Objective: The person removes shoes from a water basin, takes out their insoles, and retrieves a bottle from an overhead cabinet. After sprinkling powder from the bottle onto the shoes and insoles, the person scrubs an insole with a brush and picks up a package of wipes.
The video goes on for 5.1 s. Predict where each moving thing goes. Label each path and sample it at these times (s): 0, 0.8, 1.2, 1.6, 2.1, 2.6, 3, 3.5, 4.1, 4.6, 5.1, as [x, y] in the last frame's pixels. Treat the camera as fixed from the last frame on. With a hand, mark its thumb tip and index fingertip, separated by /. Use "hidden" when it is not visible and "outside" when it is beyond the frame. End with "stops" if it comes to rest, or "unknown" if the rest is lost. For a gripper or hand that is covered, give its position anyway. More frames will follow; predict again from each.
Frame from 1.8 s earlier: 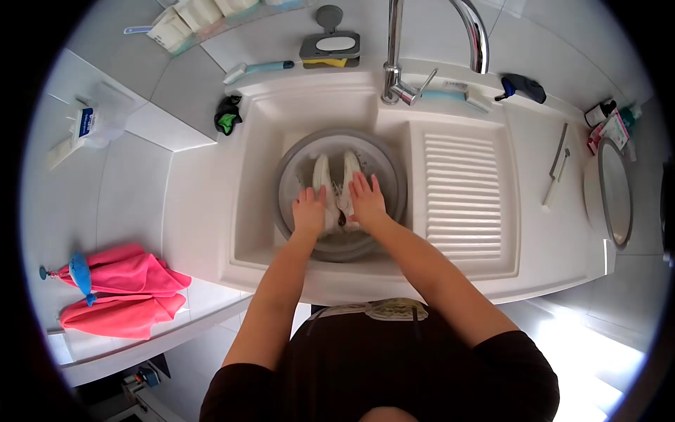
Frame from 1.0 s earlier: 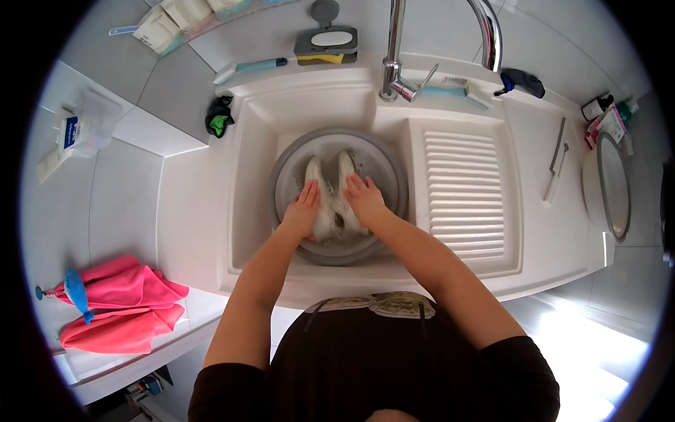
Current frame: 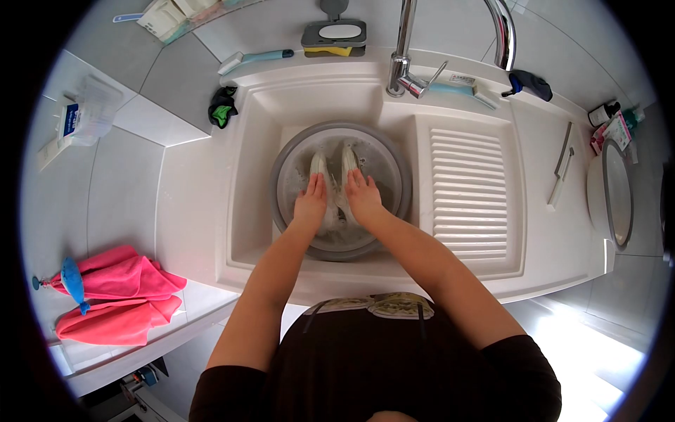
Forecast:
white sneaker: [322, 190] [320, 187] [320, 187] [319, 188] [300, 187] [295, 176] [310, 192] [457, 192] [464, 194] stops
white sneaker: [350, 179] [356, 181] [356, 182] [356, 183] [334, 167] [342, 158] [396, 175] [488, 181] [494, 193] stops
pale insole with green underside: hidden hidden hidden hidden hidden hidden hidden [488, 203] [499, 211] [511, 219] [511, 219]
left hand: [311, 226]/[323, 181] [333, 204]/[313, 189] [337, 205]/[313, 198] [339, 209]/[317, 203] [323, 206]/[288, 200] [310, 196]/[281, 180] [294, 206]/[291, 181] [436, 196]/[449, 188] [402, 200]/[397, 194] [349, 189]/[353, 192] [367, 204]/[370, 178]
right hand: [353, 198]/[350, 184] [346, 199]/[373, 182] [347, 200]/[374, 184] [344, 204]/[374, 186] [335, 203]/[362, 175] [346, 195]/[376, 160] [411, 180]/[415, 164] [507, 185]/[492, 184] [520, 186]/[521, 178] [376, 187]/[369, 189] [392, 197]/[403, 173]

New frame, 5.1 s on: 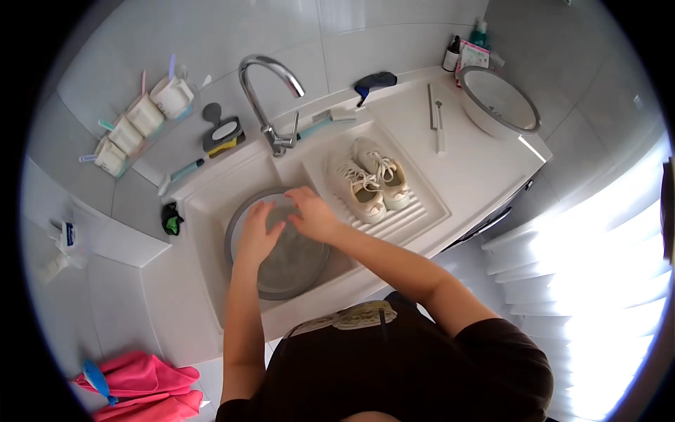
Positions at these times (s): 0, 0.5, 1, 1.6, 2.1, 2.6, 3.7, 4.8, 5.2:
left hand: [281, 227]/[274, 210] [471, 87]/[463, 55] [525, 46]/[510, 22] unknown
right hand: [291, 213]/[288, 194] [469, 24]/[456, 10] outside unknown

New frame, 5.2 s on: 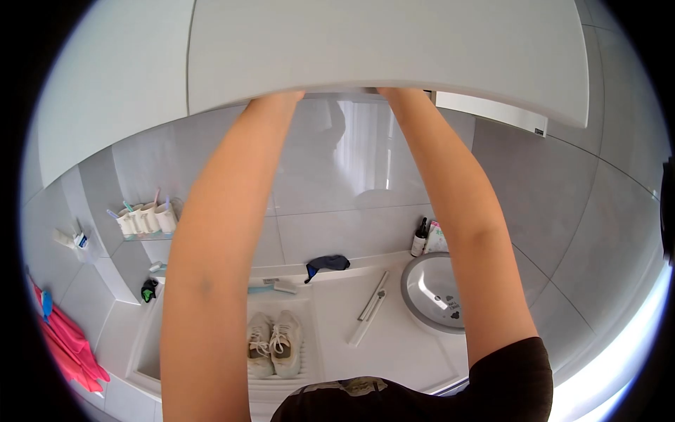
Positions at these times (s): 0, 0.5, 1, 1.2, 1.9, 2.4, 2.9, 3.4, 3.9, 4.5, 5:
white sneaker: [259, 345] [259, 345] [259, 345] [259, 345] [259, 345] [259, 345] [259, 345] [257, 347] [254, 345] [249, 344] [241, 340]
white bottle with red cap: hidden hidden [382, 97] [405, 160] [407, 339] [401, 343] [395, 347] stops
crumpled clear plastic bag: hidden hidden hidden [346, 170] [387, 367] [377, 366] [368, 365] stops
left hand: [320, 43]/[307, 35] [329, 55]/[319, 39] [324, 70]/[313, 55] [340, 190]/[330, 180] [381, 350]/[384, 361] [339, 350]/[337, 352] [237, 343]/[239, 341] [253, 342]/[259, 340] [253, 348]/[260, 349] [253, 346]/[262, 344] [252, 356]/[249, 333]
right hand: [362, 26]/[369, 21] [382, 22]/[387, 18] [375, 67]/[388, 52] [406, 135]/[414, 118] [396, 337]/[410, 327] [364, 348]/[378, 334] [259, 358]/[257, 353] [255, 370]/[250, 360] [252, 367]/[250, 358] [250, 355]/[255, 353] [255, 351]/[257, 346]

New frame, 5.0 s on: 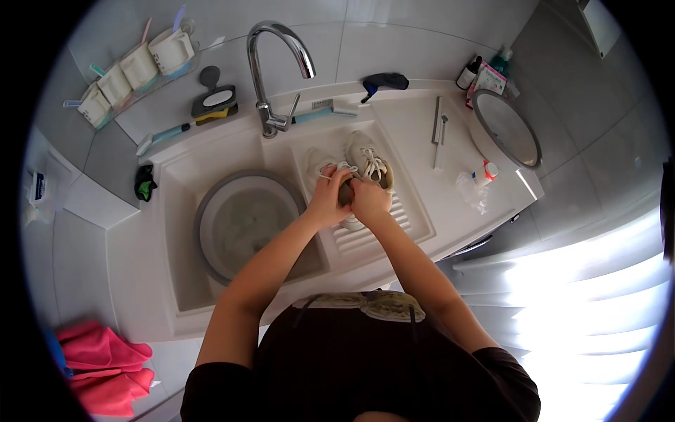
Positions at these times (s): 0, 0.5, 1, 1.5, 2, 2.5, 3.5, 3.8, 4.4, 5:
white sneaker: [369, 162] [369, 162] [369, 162] [369, 162] [369, 162] [371, 153] [243, 195] [245, 197] [248, 194] [250, 201]
pale insole with green underside: [346, 193] [345, 190] [395, 180] [280, 208] [259, 224] [226, 223] stops
left hand: [353, 203]/[349, 172] [349, 210]/[334, 166] [339, 197]/[314, 150] [274, 197]/[262, 190] [261, 200]/[246, 186] [367, 197]/[374, 190] [240, 215]/[239, 204] [244, 217]/[244, 206] [246, 211]/[243, 198] [241, 227]/[239, 220]
right hand: [353, 195]/[352, 188] [357, 178]/[358, 176] [429, 168]/[428, 164] [294, 217]/[294, 209] [393, 178]/[398, 179] [394, 162]/[395, 165] [244, 204]/[255, 200] [246, 214]/[259, 203] [250, 204]/[259, 199] [251, 212]/[268, 202]

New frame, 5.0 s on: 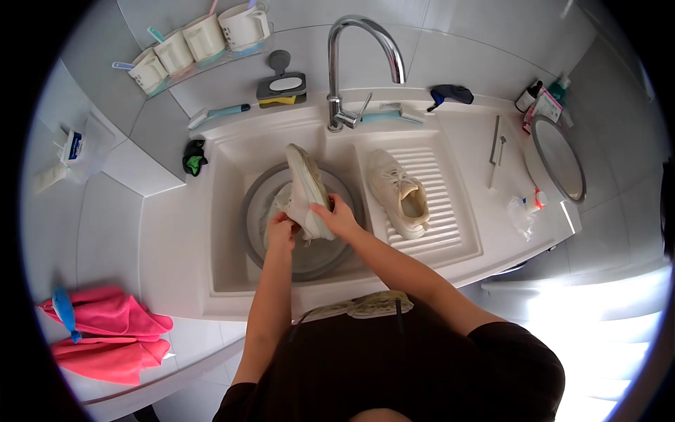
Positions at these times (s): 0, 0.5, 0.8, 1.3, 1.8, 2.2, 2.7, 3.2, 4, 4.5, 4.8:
white sneaker: [308, 193] [297, 204] [303, 202] [311, 208] [305, 196] [311, 181] [316, 208] [314, 213] stops
pale insole with green underside: hidden hidden hidden [294, 229] [286, 234] [281, 230] [277, 214] [279, 206] [281, 219] stops
left hand: [295, 217]/[293, 210] [282, 224]/[283, 217] [285, 219]/[279, 208] [291, 229]/[292, 227] [281, 238]/[281, 241] [264, 243]/[262, 246] [263, 230]/[261, 227] [292, 231]/[285, 203] [300, 235]/[291, 214] [289, 240]/[289, 213] [289, 240]/[292, 216]
right hand: [312, 205]/[327, 196] [301, 223]/[316, 206] [303, 224]/[321, 207] [313, 215]/[330, 210] [311, 196]/[319, 199] [315, 186]/[327, 184] [315, 216]/[336, 208] [310, 228]/[325, 205] [305, 231]/[314, 209] stops

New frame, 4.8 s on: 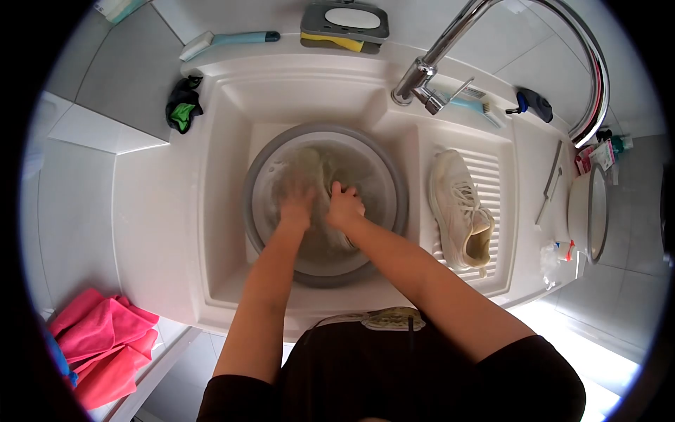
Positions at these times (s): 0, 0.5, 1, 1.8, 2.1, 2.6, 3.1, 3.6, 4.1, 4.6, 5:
white sneaker: [461, 211] [461, 211] [461, 211] [461, 211] [461, 211] [461, 211] [461, 211] [461, 211] [454, 222] [466, 204] [412, 204]
white sneaker: [340, 203] [339, 200] [338, 200] [345, 200] [364, 213] [401, 194] [506, 195] [512, 182] [534, 214] stops
pale insole with green underside: hidden hidden [312, 184] hidden hidden hidden [442, 299] [515, 235] [478, 200] [494, 191] hidden
pale insole with green underside: [302, 190] [303, 190] [299, 189] [327, 241] [344, 244] [301, 174] [414, 209] [513, 201] [507, 211] [510, 222] [494, 216]
left hand: [304, 223]/[311, 191] [305, 219]/[312, 186] [310, 218]/[309, 189] [321, 222]/[321, 203] [340, 232]/[335, 209] [313, 219]/[306, 196] [406, 228]/[410, 200] [524, 214]/[515, 187] [453, 211]/[445, 213] [473, 225]/[457, 213] [421, 205]/[383, 174]
right hand: [330, 217]/[339, 191] [328, 217]/[339, 191] [330, 218]/[346, 188] [354, 226]/[354, 189] [375, 237]/[382, 203] [397, 225]/[428, 177] [523, 182]/[504, 171] [518, 180]/[505, 173] [537, 212]/[541, 205] [502, 227]/[509, 216] [505, 234]/[510, 226]

